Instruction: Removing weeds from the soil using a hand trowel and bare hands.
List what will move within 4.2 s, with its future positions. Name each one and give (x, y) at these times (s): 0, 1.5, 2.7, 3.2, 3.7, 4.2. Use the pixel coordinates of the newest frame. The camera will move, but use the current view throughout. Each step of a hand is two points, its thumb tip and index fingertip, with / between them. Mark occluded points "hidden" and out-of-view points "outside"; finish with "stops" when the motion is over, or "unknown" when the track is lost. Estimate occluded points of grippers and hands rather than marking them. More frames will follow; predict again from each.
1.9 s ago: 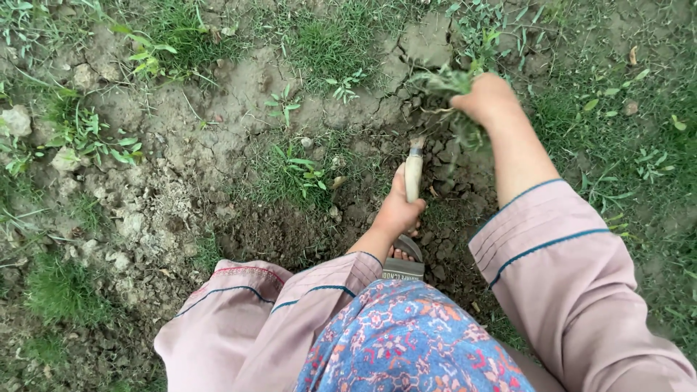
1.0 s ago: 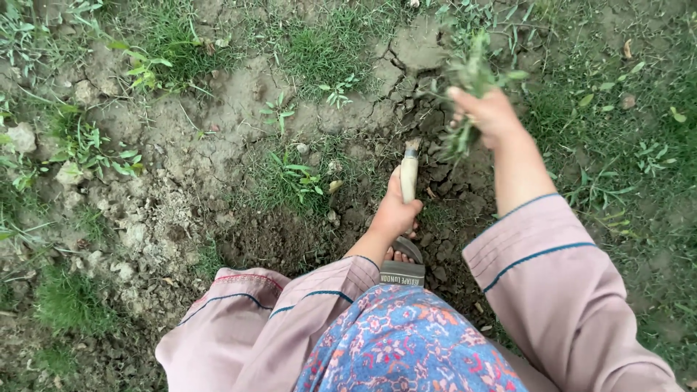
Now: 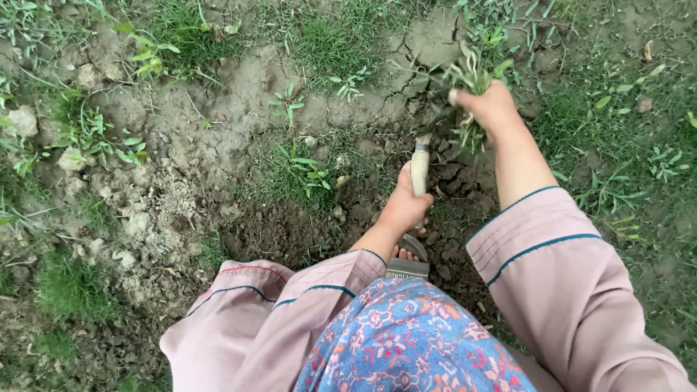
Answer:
hand trowel with pale wooden handle: (420, 158) (420, 160) (425, 156) (392, 173) (406, 124) (396, 146)
bunch of green weeds: (470, 94) (440, 92) (419, 115) (473, 101) (565, 201) (586, 210)
left hand: (429, 199)/(412, 161) (428, 201)/(410, 163) (441, 187)/(420, 149) (390, 239)/(371, 177) (400, 177)/(392, 174) (383, 196)/(378, 195)
right hand: (449, 101)/(459, 92) (428, 102)/(434, 96) (420, 127)/(428, 115) (456, 111)/(463, 107) (551, 186)/(560, 185) (567, 198)/(572, 201)

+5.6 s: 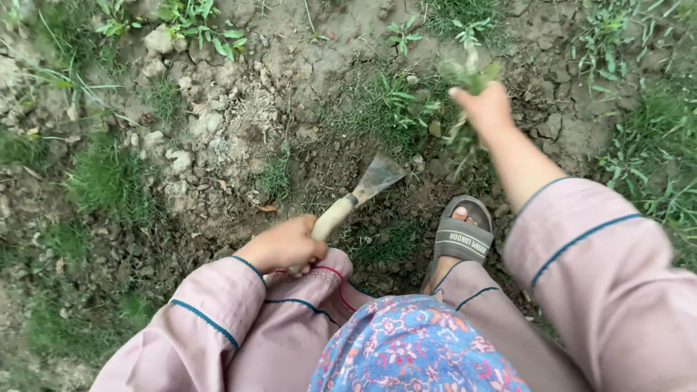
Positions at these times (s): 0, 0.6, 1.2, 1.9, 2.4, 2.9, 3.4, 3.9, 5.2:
hand trowel with pale wooden handle: (352, 200) (381, 208) (406, 210) (412, 208) (410, 214) (410, 213) (411, 200) (415, 202) (423, 205)
bunch of green weeds: (468, 96) (406, 207) (411, 180) (418, 178) (418, 181) (417, 180) (498, 137) (445, 151) (522, 91)
left hand: (323, 252)/(321, 243) (398, 236)/(395, 234) (427, 231)/(424, 224) (429, 226)/(427, 218) (426, 226)/(416, 216) (424, 230)/(412, 218) (420, 232)/(410, 217) (423, 234)/(411, 218) (430, 243)/(417, 225)
right hand: (447, 97)/(455, 92) (382, 192)/(379, 213) (398, 192)/(396, 206) (406, 186)/(404, 198) (406, 187)/(406, 199) (406, 189)/(411, 202) (475, 133)/(478, 132) (443, 151)/(438, 140) (493, 88)/(493, 75)

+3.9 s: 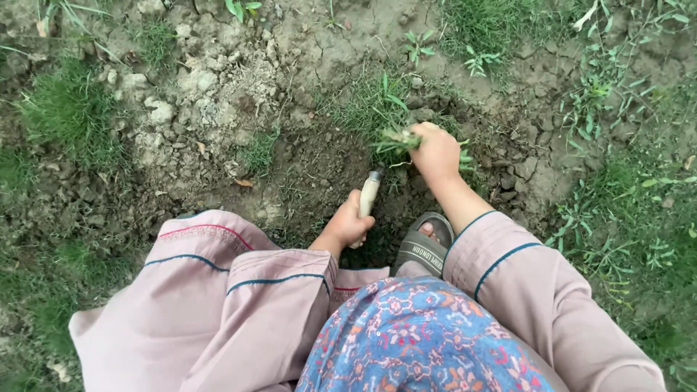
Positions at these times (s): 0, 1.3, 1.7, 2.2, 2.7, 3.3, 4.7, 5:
bunch of green weeds: (412, 144) (491, 103) (398, 132) (427, 121) (456, 121) (477, 119) (448, 123) (418, 120)
right hand: (409, 144)/(408, 132) (469, 93)/(471, 82) (393, 141)/(403, 130) (409, 127)/(414, 125) (438, 121)/(445, 118) (466, 104)/(467, 106) (433, 121)/(435, 120) (406, 131)/(416, 118)

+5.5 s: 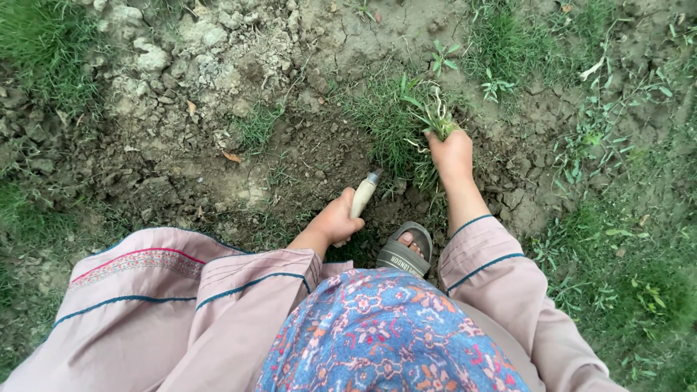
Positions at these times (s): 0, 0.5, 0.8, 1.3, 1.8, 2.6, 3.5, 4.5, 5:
hand trowel with pale wooden handle: (367, 188) (367, 187) (366, 187) (367, 188) (368, 189) (366, 188) (368, 190) (392, 173) (393, 180)
bunch of green weeds: (438, 127) (441, 125) (462, 131) (434, 94) (407, 86) (407, 82) (412, 80) (415, 88) (427, 87)
left hand: (360, 222)/(354, 202) (359, 222)/(353, 200) (360, 221)/(353, 200) (360, 223)/(353, 201) (360, 224)/(352, 203) (358, 224)/(351, 202) (360, 225)/(352, 202) (397, 205)/(383, 193) (396, 211)/(382, 194)
right hand: (426, 133)/(435, 129) (433, 131)/(441, 131) (456, 128)/(457, 124) (422, 90)/(429, 78) (404, 101)/(416, 90) (406, 94)/(417, 85) (415, 93)/(422, 85) (423, 99)/(429, 90) (431, 98)/(437, 87)

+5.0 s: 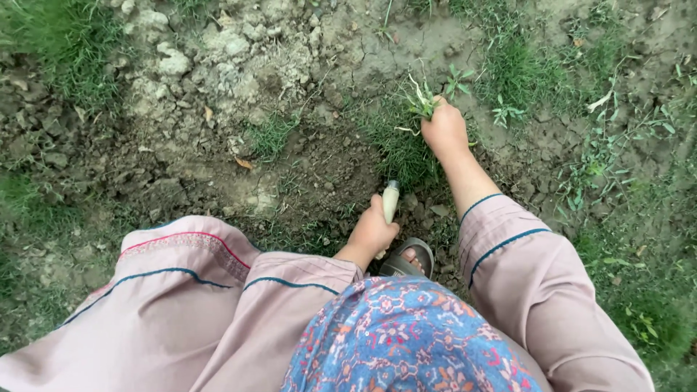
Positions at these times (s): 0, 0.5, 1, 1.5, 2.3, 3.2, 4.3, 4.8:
bunch of green weeds: (423, 106) (425, 104) (421, 95) (436, 103) (405, 104) (411, 123) (430, 98) (434, 123)
right hand: (427, 116)/(432, 106) (427, 114)/(431, 103) (420, 100)/(425, 92) (432, 108)/(433, 100) (413, 121)/(418, 107) (422, 136)/(418, 115) (427, 104)/(433, 92) (429, 128)/(431, 113)

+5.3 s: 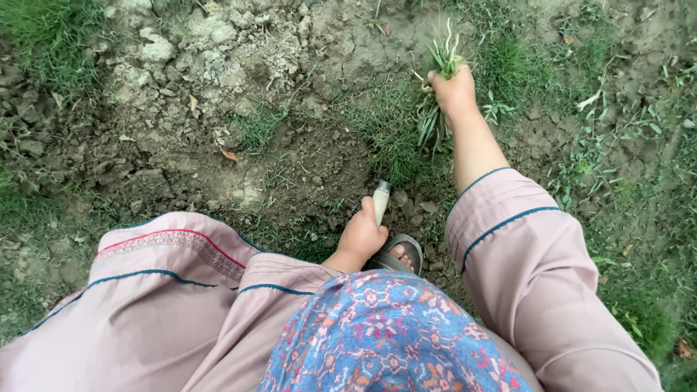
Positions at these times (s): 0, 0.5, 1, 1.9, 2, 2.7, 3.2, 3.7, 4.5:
hand trowel with pale wooden handle: (381, 196) (380, 195) (379, 193) (355, 102) (331, 137) (327, 137) (383, 117) (404, 130) (314, 142)
bunch of green weeds: (441, 87) (528, 98) (390, 166) (465, 164) (466, 168) (473, 172) (473, 176) (469, 184) (467, 174)
left hand: (381, 226)/(369, 209) (380, 226)/(368, 210) (383, 217)/(367, 201) (315, 168)/(322, 138) (303, 178)/(303, 163) (291, 179)/(285, 163) (350, 158)/(339, 148) (355, 165)/(347, 149) (274, 176)/(263, 165)
right hand: (431, 77)/(440, 66) (520, 76)/(521, 77) (395, 171)/(398, 159) (466, 144)/(464, 153) (467, 148)/(466, 155) (478, 154)/(480, 159) (478, 159)/(476, 167) (476, 164)/(474, 171) (471, 157)/(470, 163)

